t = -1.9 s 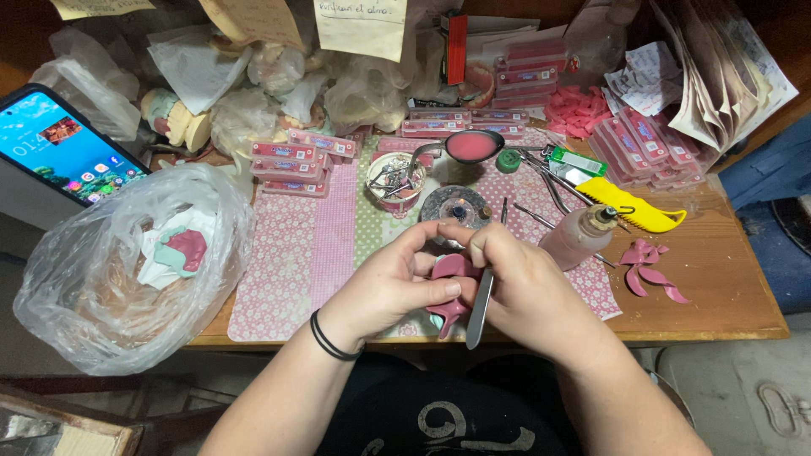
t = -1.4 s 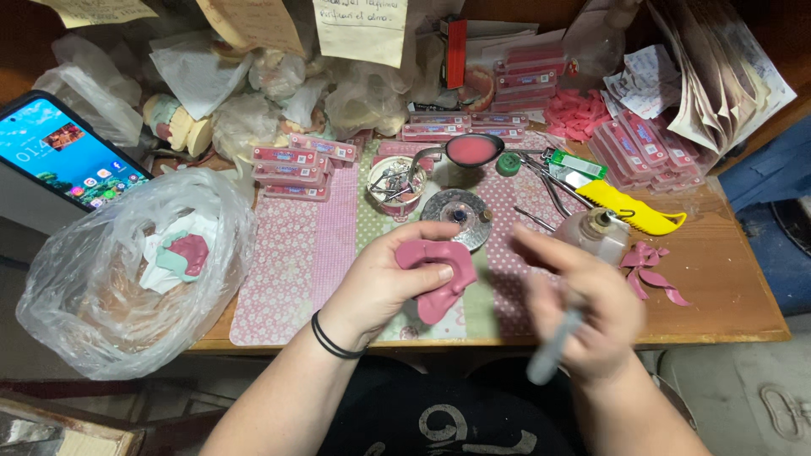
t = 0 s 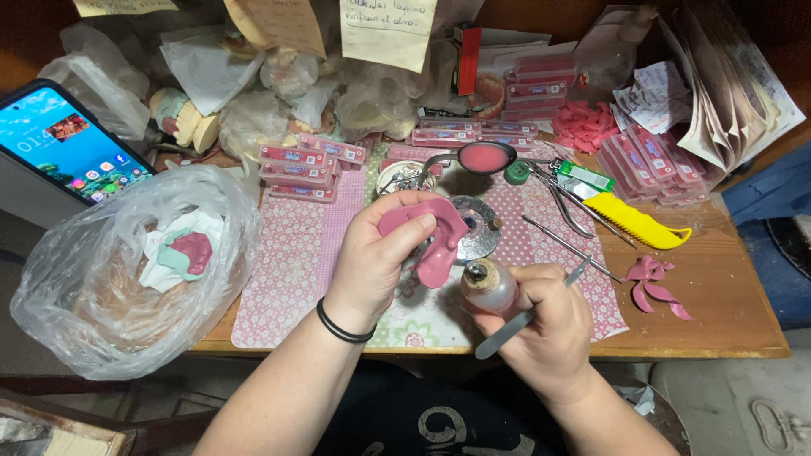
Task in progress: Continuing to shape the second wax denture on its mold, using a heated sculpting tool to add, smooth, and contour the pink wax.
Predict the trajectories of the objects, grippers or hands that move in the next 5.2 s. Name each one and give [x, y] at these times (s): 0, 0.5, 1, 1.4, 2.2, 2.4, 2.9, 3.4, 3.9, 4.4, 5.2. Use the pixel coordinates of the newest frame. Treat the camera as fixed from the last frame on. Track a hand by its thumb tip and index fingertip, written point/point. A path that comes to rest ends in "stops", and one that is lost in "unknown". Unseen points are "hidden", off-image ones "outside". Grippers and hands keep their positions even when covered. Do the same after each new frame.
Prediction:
pink wax denture on mold: [433, 237] [434, 251] [431, 258] [428, 259] [430, 262] [430, 263] [430, 269] [434, 279] [430, 271] stops
metal scalpel sculpting tool: [533, 309] [613, 278] [663, 384] [527, 328] [515, 337] [513, 337] [531, 329] [538, 332] [534, 327] [540, 329] [542, 327]
plastic alcohol torch bottle: [489, 288] [583, 245] stops
left hand: [432, 219]/[440, 202] [448, 240]/[442, 211] [448, 255]/[435, 227] [446, 255]/[431, 230] [448, 258]/[435, 233] [446, 259]/[433, 234] [449, 261]/[439, 240] [454, 269]/[443, 249] [448, 262]/[444, 243] stops
right hand: [472, 306]/[521, 305] [560, 266]/[620, 262] [659, 344]/[590, 299] [486, 310]/[486, 298] [473, 311]/[490, 317] [470, 306]/[487, 316] [486, 311]/[505, 313] [497, 320]/[512, 318] [494, 314]/[512, 317] [497, 316]/[514, 316] [500, 316]/[517, 316]

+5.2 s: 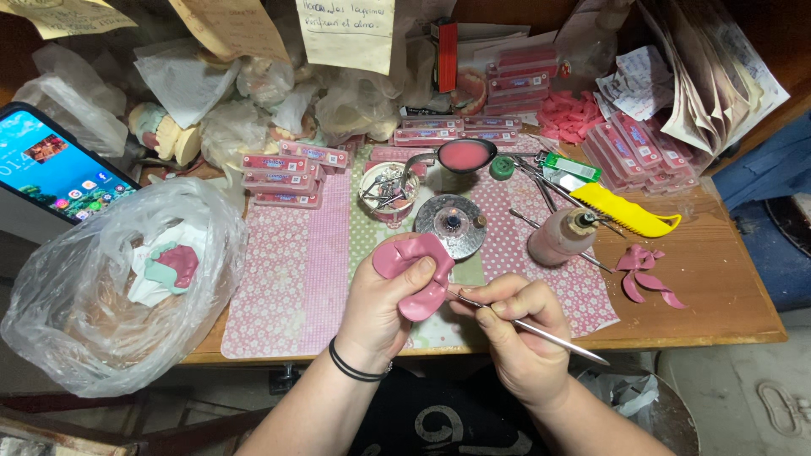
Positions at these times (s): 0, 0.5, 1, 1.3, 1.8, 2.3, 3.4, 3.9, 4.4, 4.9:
pink wax denture on mold: [416, 272] [414, 272] [418, 269] [432, 281] [444, 293] [437, 286] [437, 284] [435, 290] [436, 287] [432, 277]
metal scalpel sculpting tool: [527, 327] [526, 323] [510, 314] [517, 301] [492, 311] [601, 293] [540, 323] [575, 301] [658, 324] [534, 291]
plastic alcohol torch bottle: [561, 236] [561, 236] [561, 236] [561, 236] [561, 236] [561, 236] [500, 288] [549, 256] [551, 243] [551, 243]
left hand: [433, 264]/[428, 248] [430, 261]/[426, 244] [424, 263]/[416, 238] [445, 296]/[428, 251] [441, 290]/[438, 271] [421, 285]/[424, 238] [416, 275]/[414, 224] [426, 295]/[445, 261] [437, 263]/[444, 265] [438, 260]/[440, 259]
right hand: [485, 317]/[502, 316] [484, 313]/[501, 313] [453, 295]/[480, 286] [444, 281]/[483, 267] [453, 278]/[482, 277] [550, 260]/[618, 261] [484, 301]/[536, 308] [538, 283]/[597, 288] [622, 323]/[654, 289] [498, 288]/[508, 269]

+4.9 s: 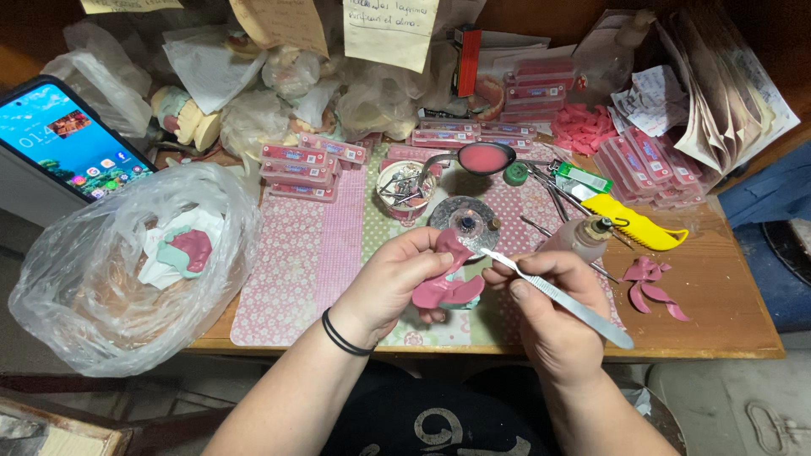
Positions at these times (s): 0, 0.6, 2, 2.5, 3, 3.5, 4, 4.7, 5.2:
pink wax denture on mold: [449, 274] [452, 285] [458, 297] [460, 296] [455, 278] [453, 275] [445, 273] stops
metal scalpel sculpting tool: [551, 291] [531, 326] [532, 337] [583, 313] [638, 297] [582, 316] [555, 317] [560, 303] [566, 302]
plastic alcohol torch bottle: [574, 241] [574, 241] [574, 241] [574, 241] [574, 241] [540, 278] [509, 288] [502, 279] [510, 277]
left hand: [456, 257]/[457, 256] [460, 270]/[464, 269] [466, 281]/[471, 272] [467, 276]/[473, 271] [447, 269]/[463, 253] [444, 240]/[462, 249] [431, 228]/[457, 247] [408, 212]/[466, 254] [400, 211]/[464, 255]
right hand: [516, 286]/[526, 268] [490, 307]/[509, 306] [499, 319]/[516, 321] [543, 295]/[561, 293] [585, 270]/[640, 261] [524, 308]/[578, 287] [499, 316]/[550, 300] [506, 306]/[545, 289] [515, 300]/[550, 286]

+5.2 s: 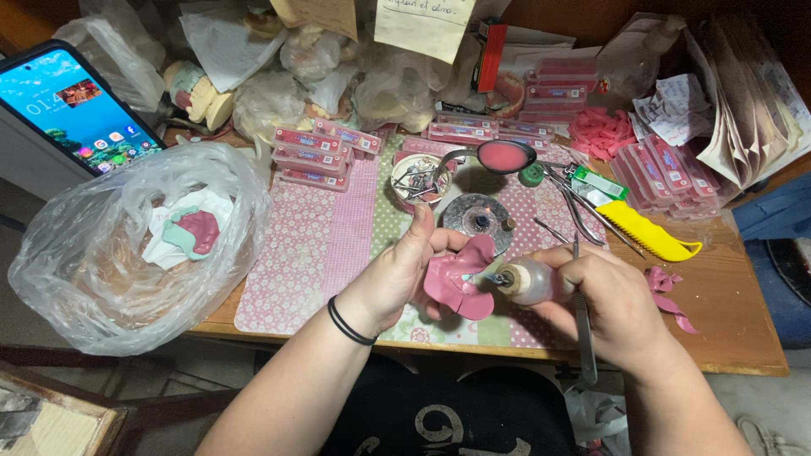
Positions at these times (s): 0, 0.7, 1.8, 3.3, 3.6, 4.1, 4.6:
metal scalpel sculpting tool: [582, 310] [607, 311] [600, 321] [536, 313] [535, 314] [538, 319] [547, 329]
plastic alcohol torch bottle: [527, 281] [557, 278] [583, 249] stops
left hand: [419, 206]/[478, 255] [429, 210]/[486, 257] [462, 265]/[483, 258] [465, 270]/[478, 265] [466, 272]/[475, 266] [469, 278]/[473, 267] [478, 277]/[482, 277]
right hand: [529, 305]/[567, 292] [550, 300]/[593, 293] [576, 316]/[565, 310] [491, 301]/[503, 306] [490, 301]/[501, 308] [505, 305]/[510, 314] [531, 321]/[526, 323]

